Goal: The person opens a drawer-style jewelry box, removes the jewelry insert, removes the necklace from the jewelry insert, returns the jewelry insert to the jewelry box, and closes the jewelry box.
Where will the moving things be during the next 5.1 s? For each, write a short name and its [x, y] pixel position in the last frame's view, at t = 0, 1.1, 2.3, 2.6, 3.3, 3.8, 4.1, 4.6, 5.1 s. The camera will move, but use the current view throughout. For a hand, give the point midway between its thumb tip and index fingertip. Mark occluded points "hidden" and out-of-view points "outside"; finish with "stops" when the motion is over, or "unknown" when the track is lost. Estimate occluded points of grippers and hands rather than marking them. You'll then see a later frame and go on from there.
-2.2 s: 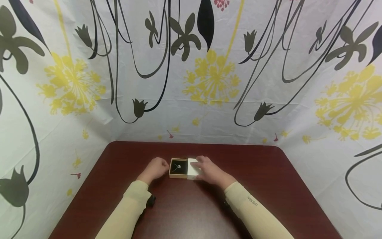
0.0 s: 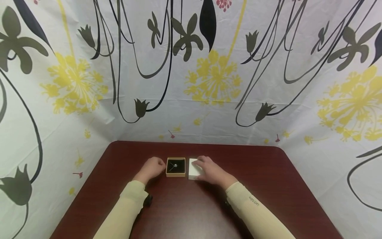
right hand: [197, 171] [194, 167] [180, 167] stops

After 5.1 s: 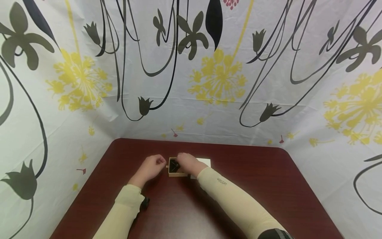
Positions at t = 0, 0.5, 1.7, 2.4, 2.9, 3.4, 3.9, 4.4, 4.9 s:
black jewelry insert: [174, 165] [174, 165] [175, 165] [175, 164] [178, 161] [186, 160] [189, 159] stops
pendant necklace: [176, 166] [176, 166] [176, 165] [177, 162] [180, 158] [187, 157] [190, 156] stops
left hand: [169, 163] [169, 163] [168, 164] [168, 164] [168, 163] [171, 162] [172, 162] [174, 161] [176, 160]
right hand: [182, 169] [182, 169] [182, 169] [182, 165] [185, 161] [192, 161] [194, 161] stops

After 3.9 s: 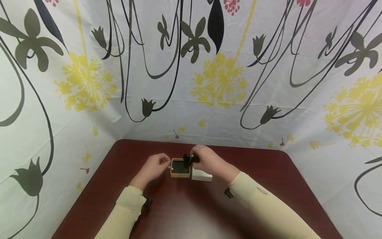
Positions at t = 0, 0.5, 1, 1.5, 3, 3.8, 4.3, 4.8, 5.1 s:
left hand: [173, 162] [176, 162] [178, 160] [182, 154] [197, 162] [197, 159] stops

